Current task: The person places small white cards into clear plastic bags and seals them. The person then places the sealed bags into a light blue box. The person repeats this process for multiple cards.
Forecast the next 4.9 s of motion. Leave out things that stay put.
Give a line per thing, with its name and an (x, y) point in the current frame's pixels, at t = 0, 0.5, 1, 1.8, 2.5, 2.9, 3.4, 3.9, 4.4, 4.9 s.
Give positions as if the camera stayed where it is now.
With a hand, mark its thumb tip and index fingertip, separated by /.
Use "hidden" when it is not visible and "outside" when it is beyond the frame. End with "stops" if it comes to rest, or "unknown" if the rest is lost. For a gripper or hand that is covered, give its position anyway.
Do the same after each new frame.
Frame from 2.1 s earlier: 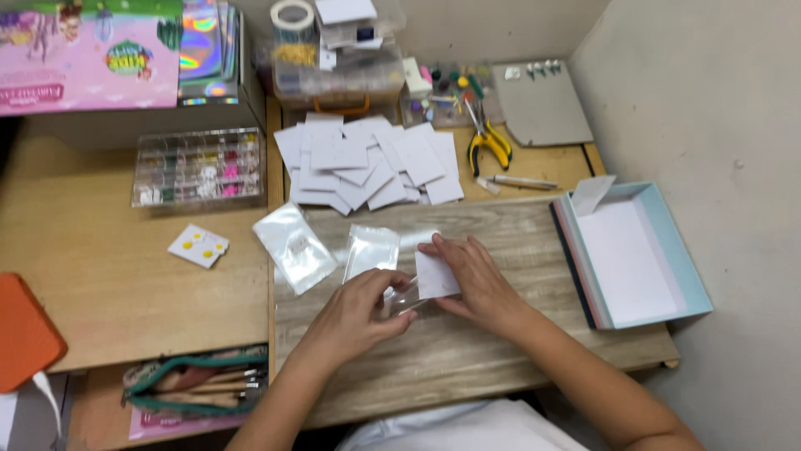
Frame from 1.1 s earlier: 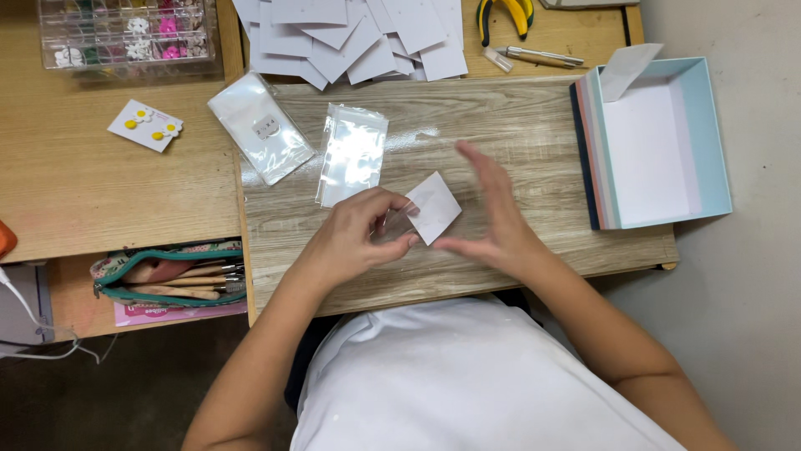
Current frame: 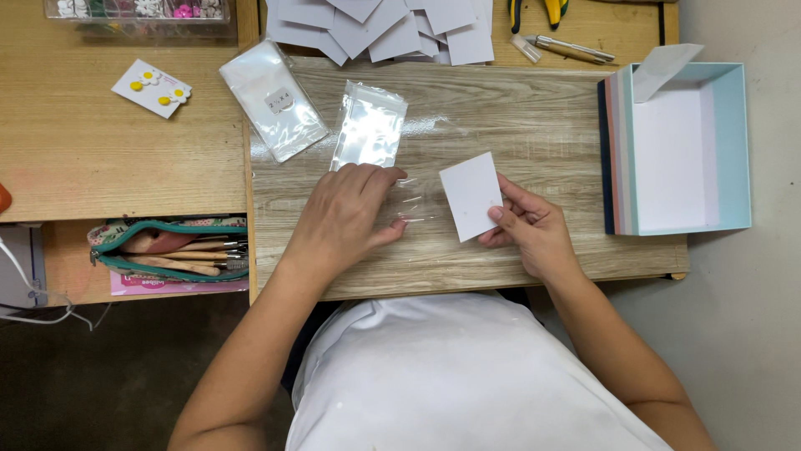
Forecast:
small white card: (472, 195) (464, 203) (459, 207) (460, 215) (465, 222) (467, 221) (467, 220) (468, 222) (469, 220) (462, 205)
clear plastic bag: (411, 202) (413, 206) (412, 210) (415, 213) (416, 218) (416, 219) (416, 220) (417, 221) (417, 221) (411, 216)
left hand: (404, 220)/(397, 176) (409, 222)/(405, 177) (413, 225)/(408, 179) (414, 230)/(412, 185) (413, 244)/(416, 192) (415, 245)/(416, 193) (413, 245)/(416, 193) (415, 244)/(417, 194) (414, 247)/(417, 194) (410, 243)/(411, 189)
right hand: (492, 209)/(494, 176) (488, 211)/(490, 179) (483, 213)/(485, 183) (483, 211)/(479, 187) (486, 212)/(479, 192) (485, 211)/(477, 192) (482, 209)/(474, 189) (479, 210)/(471, 192) (483, 206)/(473, 188) (488, 205)/(477, 179)

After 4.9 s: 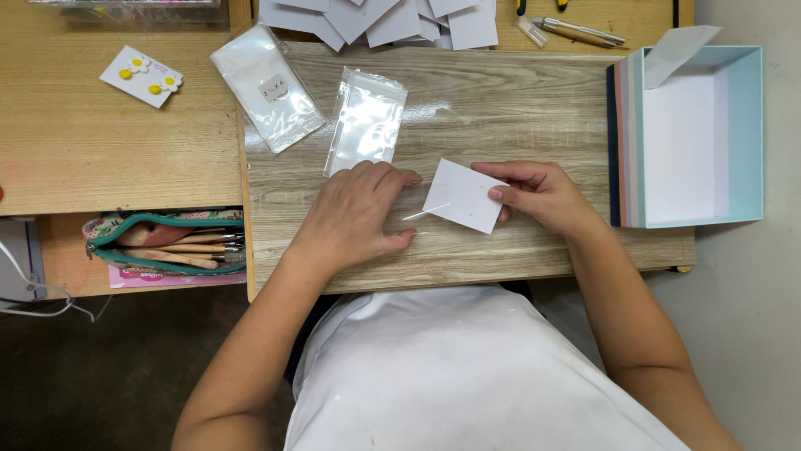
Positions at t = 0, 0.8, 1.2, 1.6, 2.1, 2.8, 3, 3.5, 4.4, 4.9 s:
clear plastic bag: (412, 207) (402, 207) (407, 199) (424, 203) (431, 222) (426, 228) (425, 225) (429, 227) (448, 232) (453, 221)
left hand: (412, 235)/(412, 179) (409, 216)/(395, 192) (401, 205)/(405, 194) (418, 213)/(423, 175) (425, 220)/(431, 179) (427, 220)/(433, 183) (426, 218)/(431, 183) (429, 220)/(435, 185) (438, 223)/(444, 190) (453, 245)/(443, 181)
right hand: (492, 196)/(481, 168) (488, 188)/(478, 169) (485, 173)/(480, 156) (477, 190)/(467, 180) (481, 191)/(465, 197) (481, 201)/(460, 206) (481, 201)/(462, 204) (476, 204)/(464, 205) (468, 228)/(457, 218) (462, 214)/(458, 202)

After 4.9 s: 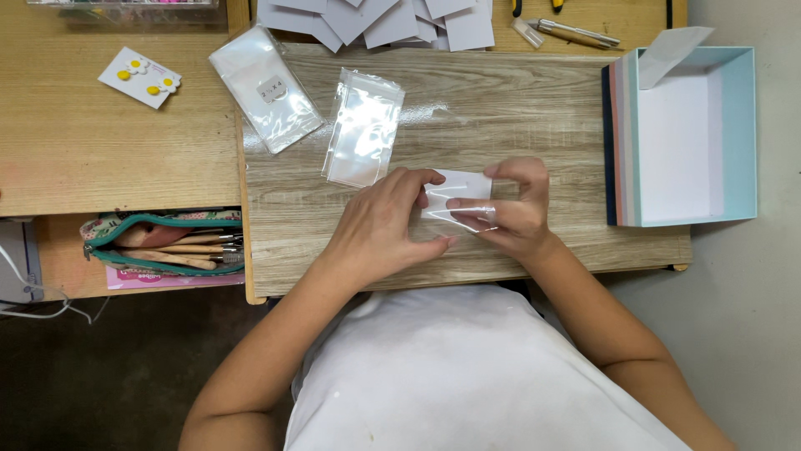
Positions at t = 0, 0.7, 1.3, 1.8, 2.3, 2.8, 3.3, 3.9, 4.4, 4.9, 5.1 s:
small white card: (456, 194) (456, 194) (456, 194) (456, 194) (456, 194) (456, 194) (456, 194) (457, 195) (468, 190) (485, 208) (477, 208)
clear plastic bag: (451, 220) (446, 220) (441, 201) (445, 193) (439, 190) (435, 192) (407, 193) (408, 194) (407, 194) (411, 201) (410, 203)
left hand: (450, 245)/(440, 181) (441, 240)/(434, 187) (430, 197)/(421, 152) (432, 203)/(441, 152) (429, 194)/(432, 153) (423, 199)/(424, 156) (400, 214)/(396, 161) (402, 210)/(398, 162) (398, 213)/(396, 161) (401, 222)/(402, 165) (402, 224)/(406, 166)
right hand: (459, 213)/(455, 202) (461, 228)/(459, 218) (462, 191)/(456, 186) (459, 194)/(455, 187) (460, 199)/(447, 169) (483, 180)/(469, 168) (463, 216)/(476, 159) (454, 227)/(464, 172) (464, 217)/(470, 173) (486, 235)/(485, 172) (479, 237)/(475, 169)

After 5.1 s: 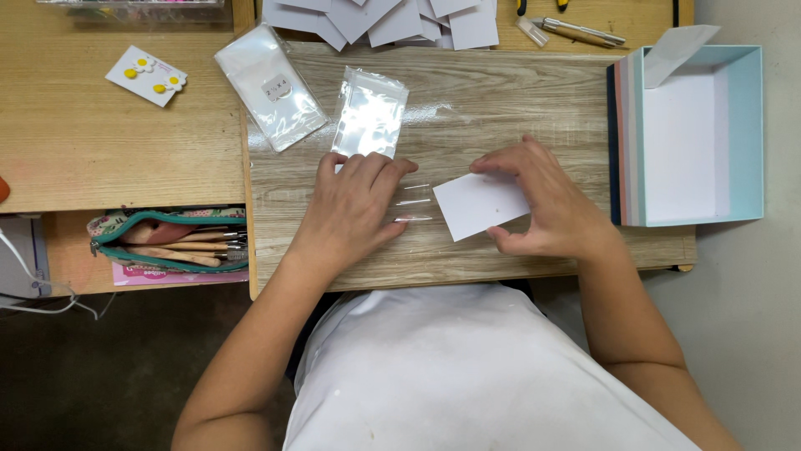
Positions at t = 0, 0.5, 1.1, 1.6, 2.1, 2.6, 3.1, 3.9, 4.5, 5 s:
small white card: (479, 205) (468, 207) (469, 201) (474, 196) (493, 181) (493, 176) (485, 165) (472, 193) (472, 206) (472, 209)
clear plastic bag: (413, 200) (411, 205) (413, 204) (416, 201) (403, 200) (413, 201) (414, 204) (405, 214) (408, 227) (407, 229)
left hand: (405, 222)/(409, 164) (406, 224)/(411, 170) (407, 225)/(413, 171) (405, 223)/(414, 172) (414, 212)/(402, 189) (410, 203)/(408, 200) (411, 204)/(405, 203) (413, 208)/(407, 202) (415, 215)/(411, 208) (416, 215)/(413, 211)
right hand: (482, 235)/(478, 167) (470, 236)/(465, 175) (467, 226)/(465, 174) (470, 223)/(473, 175) (483, 212)/(511, 162) (482, 207)/(517, 159) (477, 194)/(515, 148) (467, 217)/(475, 165) (466, 229)/(468, 181) (465, 237)/(466, 184)

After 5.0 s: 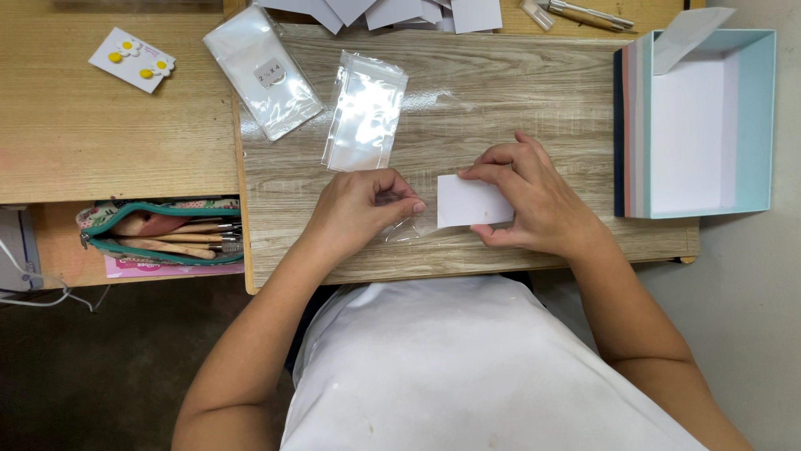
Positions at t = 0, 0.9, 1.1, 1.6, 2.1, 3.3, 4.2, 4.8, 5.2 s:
small white card: (474, 200) (471, 206) (468, 207) (460, 208) (461, 194) (454, 191) (446, 191) stops
clear plastic bag: (407, 220) (406, 223) (406, 224) (413, 219) (425, 199) (428, 192) stops
left hand: (416, 207)/(412, 202) (417, 212)/(412, 207) (419, 215)/(414, 210) (421, 213)/(417, 208) (438, 232)/(429, 155) (443, 225)/(431, 156) (450, 221)/(439, 154) stops
right hand: (466, 229)/(468, 174) (467, 231)/(464, 180) (466, 232)/(460, 181) (458, 232)/(452, 181) (458, 226)/(465, 164) (472, 220)/(474, 178) (461, 219)/(461, 178) (458, 220)/(468, 162) (458, 220)/(466, 164)

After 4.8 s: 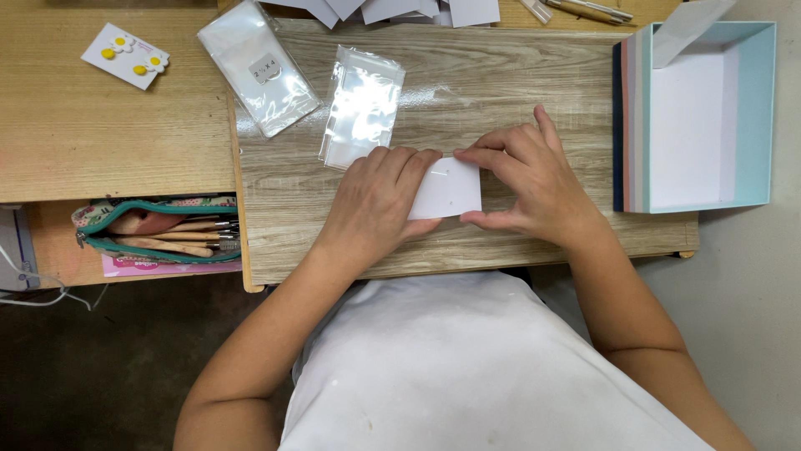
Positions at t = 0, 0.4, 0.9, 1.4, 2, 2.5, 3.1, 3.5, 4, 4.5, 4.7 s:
left hand: (447, 219)/(437, 151) (447, 218)/(435, 152) (452, 220)/(438, 154) (451, 218)/(443, 148) (449, 216)/(449, 172) (451, 218)/(459, 179) (450, 216)/(456, 175) (453, 217)/(447, 155) stops
right hand: (456, 216)/(465, 157) (456, 216)/(464, 160) (458, 219)/(464, 182) (460, 215)/(462, 187) (461, 212)/(461, 188) (466, 208)/(467, 188) (462, 213)/(462, 190) (458, 214)/(457, 191) (457, 218)/(457, 189) (488, 176)/(491, 172) (482, 180)/(488, 172)

